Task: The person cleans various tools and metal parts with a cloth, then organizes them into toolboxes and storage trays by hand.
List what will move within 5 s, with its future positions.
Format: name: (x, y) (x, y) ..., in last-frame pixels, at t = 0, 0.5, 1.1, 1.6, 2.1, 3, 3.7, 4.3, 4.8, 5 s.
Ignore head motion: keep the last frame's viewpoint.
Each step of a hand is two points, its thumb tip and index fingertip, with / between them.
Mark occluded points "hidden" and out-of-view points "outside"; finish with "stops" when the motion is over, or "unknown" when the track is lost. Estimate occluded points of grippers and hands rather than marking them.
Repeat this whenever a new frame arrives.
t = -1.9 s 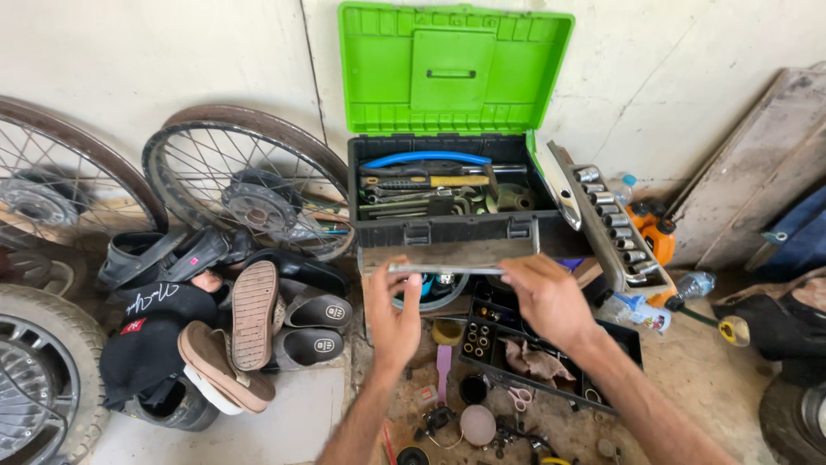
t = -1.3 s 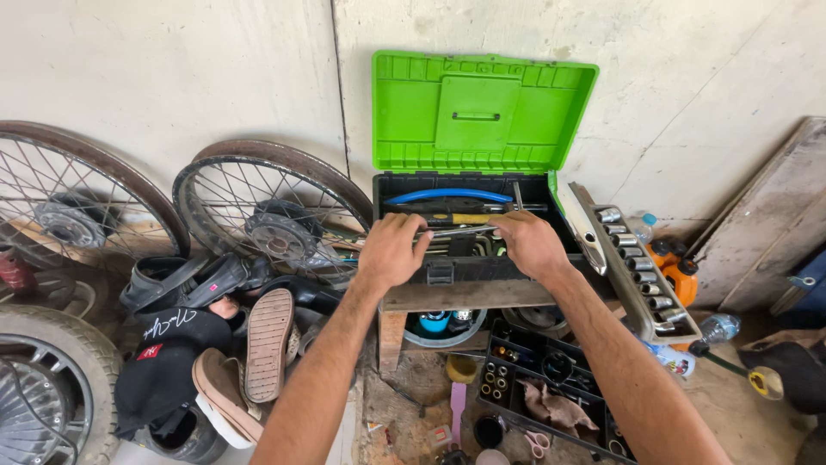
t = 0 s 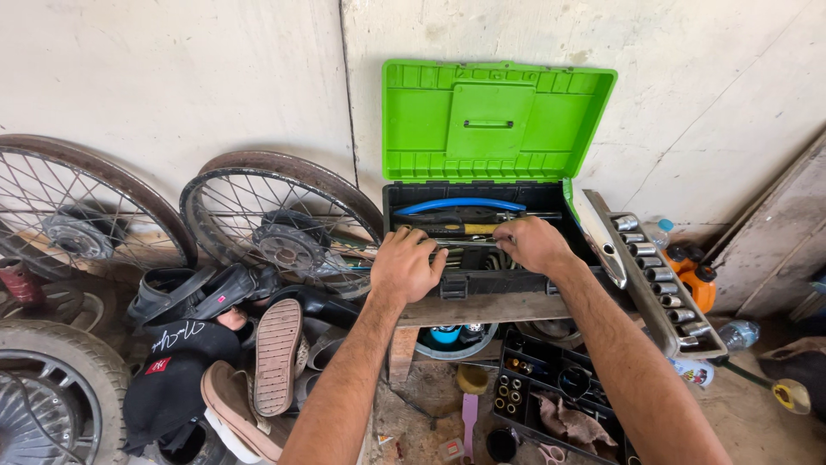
left hand: (443, 253)/(430, 251) (443, 249)/(434, 244) (484, 319)/(484, 305) outside outside outside outside outside outside outside
right hand: (501, 245)/(497, 237) (516, 257)/(513, 248) (552, 344)/(550, 329) outside outside outside outside outside outside outside

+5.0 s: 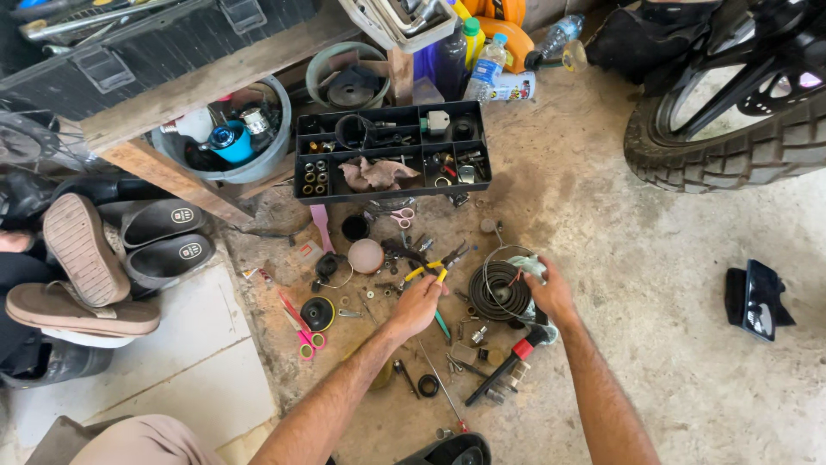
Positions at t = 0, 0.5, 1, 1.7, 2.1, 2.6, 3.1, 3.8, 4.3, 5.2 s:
yellow-handled pliers: (439, 266) (412, 254) (348, 233) (384, 222) (424, 239) (484, 259) (494, 267) (488, 253) (519, 214) (507, 160)
pinkish-brown rag: (376, 174) (376, 174) (370, 173) (398, 174) (421, 173) (481, 199) (501, 206) (511, 210) (534, 235) (541, 179)
left hand: (437, 284)/(444, 293) (412, 268)/(412, 276) (348, 237)/(349, 235) (357, 205)/(385, 216) (396, 208)/(417, 226) (463, 242)/(496, 265) (481, 257)/(503, 281) (505, 207)/(500, 212) (545, 190)/(537, 193) (493, 95)/(507, 107)
right hand: (526, 276)/(541, 258) (490, 246)/(500, 224) (375, 181)/(389, 151) (406, 156)/(386, 157) (420, 162)/(432, 143) (516, 158)/(497, 184) (536, 177)/(520, 183) (521, 219)/(518, 217) (553, 214)/(528, 216) (569, 173)/(535, 168)

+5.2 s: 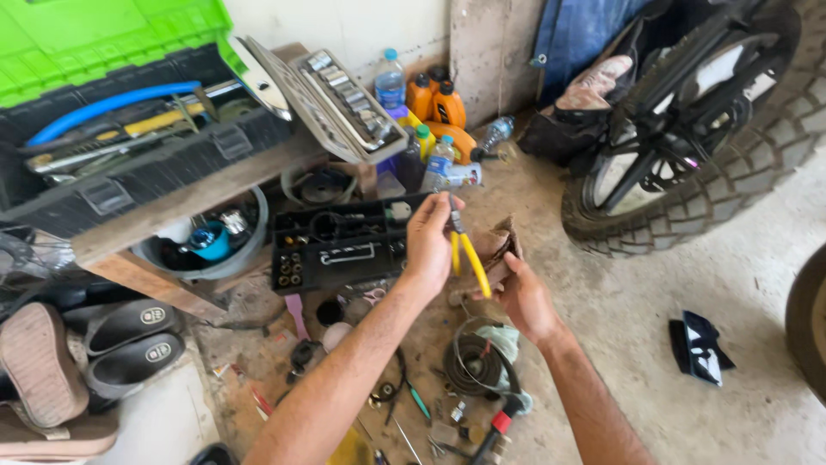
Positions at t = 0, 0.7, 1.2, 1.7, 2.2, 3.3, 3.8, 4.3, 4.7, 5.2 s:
yellow-handled pliers: (463, 243) (371, 183) (341, 172) (320, 170) (309, 186) (137, 93) (147, 97) (142, 125) (134, 156) (133, 157)
pinkish-brown rag: (494, 256) (368, 220) (352, 195) (357, 225) (365, 245) (322, 256) stops
left hand: (443, 196)/(455, 204) (349, 131)/(362, 142) (327, 119)/(337, 122) (307, 118)/(316, 125) (307, 146)/(313, 148) (94, 44)/(112, 53) (88, 116)/(87, 109) (99, 161)/(109, 153) (78, 164)/(82, 162) (81, 167)/(86, 163)
right hand: (513, 251)/(487, 248) (359, 210)/(361, 204) (371, 177)/(356, 171) (370, 199)/(358, 207) (365, 234)/(379, 219) (132, 138)/(119, 53) (141, 124)/(146, 64) (149, 136)/(111, 106) (144, 160)/(111, 145) (141, 169)/(114, 151)

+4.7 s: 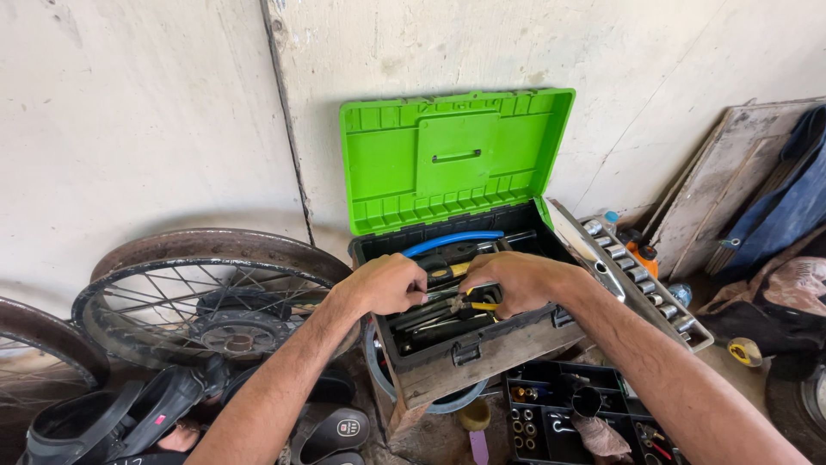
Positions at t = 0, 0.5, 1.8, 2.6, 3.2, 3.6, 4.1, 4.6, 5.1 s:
steel T-handle socket wrench: (443, 292) (443, 292) (457, 277) (459, 279) (459, 282) (484, 291) stops
yellow-handled pliers: (475, 305) (469, 304) (475, 301) (475, 301) (475, 301) (470, 304) (456, 306) (442, 315) (452, 306)
left hand: (421, 301)/(417, 297) (422, 305)/(419, 299) (423, 292)/(419, 285) (427, 300)/(420, 293) (423, 299)/(420, 294) (421, 299)/(421, 292) (420, 299)/(421, 294) (421, 300)/(423, 294) (421, 300)/(428, 276)
right hand: (503, 319)/(462, 293) (494, 325)/(458, 297) (507, 261)/(503, 239) (504, 270)/(503, 253) (505, 272)/(493, 245) (484, 286)/(475, 278) (482, 282)/(457, 278) (458, 293)/(451, 294) (457, 283)/(451, 271)

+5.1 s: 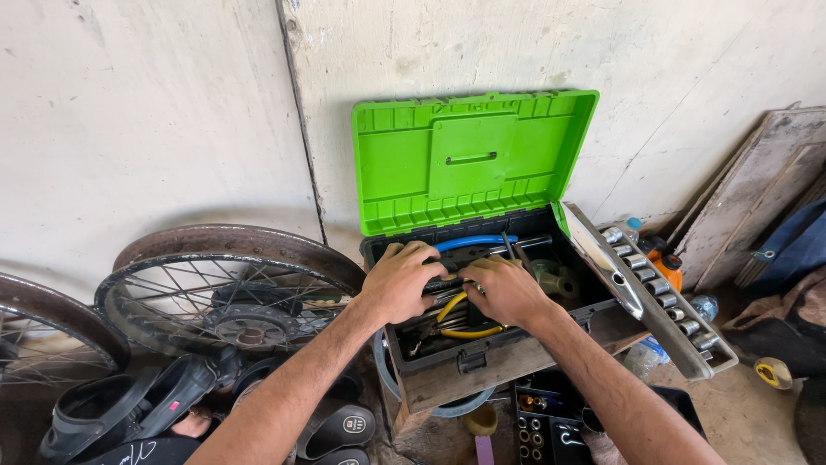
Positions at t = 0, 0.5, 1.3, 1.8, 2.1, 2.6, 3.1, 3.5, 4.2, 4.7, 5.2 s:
pinkish-brown rag: (599, 450) (599, 450) (599, 450) (599, 450) (599, 450) (585, 439) (630, 449) outside outside outside outside
left hand: (431, 304)/(439, 280) (431, 305)/(442, 276) (499, 321)/(501, 307) (558, 407)/(557, 402) (534, 436)/(536, 433) outside/(561, 455) outside outside outside outside outside
right hand: (469, 288)/(464, 276) (470, 287)/(464, 273) (543, 314)/(534, 290) (611, 397)/(607, 386) (615, 443)/(613, 437) (597, 457)/(599, 437) (648, 460)/(651, 450) outside outside outside outside

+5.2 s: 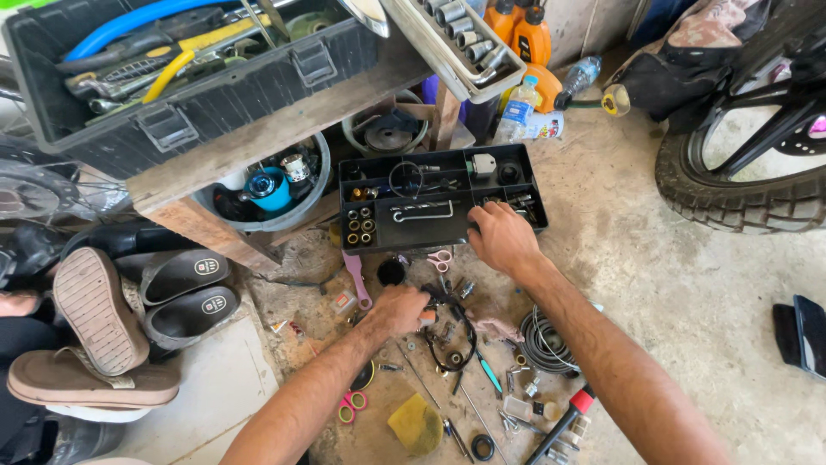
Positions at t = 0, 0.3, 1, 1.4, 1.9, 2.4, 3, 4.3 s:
black compartment tray: (441, 198) (442, 197) (445, 195) (444, 199) (513, 218) (577, 244) (577, 263) (580, 264)
round pink and orange disc: (423, 316) (406, 335) stops
left hand: (420, 322)/(417, 311) (437, 309)/(430, 296) (380, 213)/(368, 189) (381, 211)/(371, 192) (444, 215)/(446, 197) (494, 245)/(496, 227) (478, 271)/(478, 254) (470, 274)/(469, 266)
right hand: (471, 232)/(473, 221) (463, 219)/(457, 192) (466, 205)/(452, 183) (461, 194)/(462, 191) (544, 229)/(539, 214) (598, 261)/(595, 248) (578, 270)/(585, 269) (542, 248)/(543, 247)

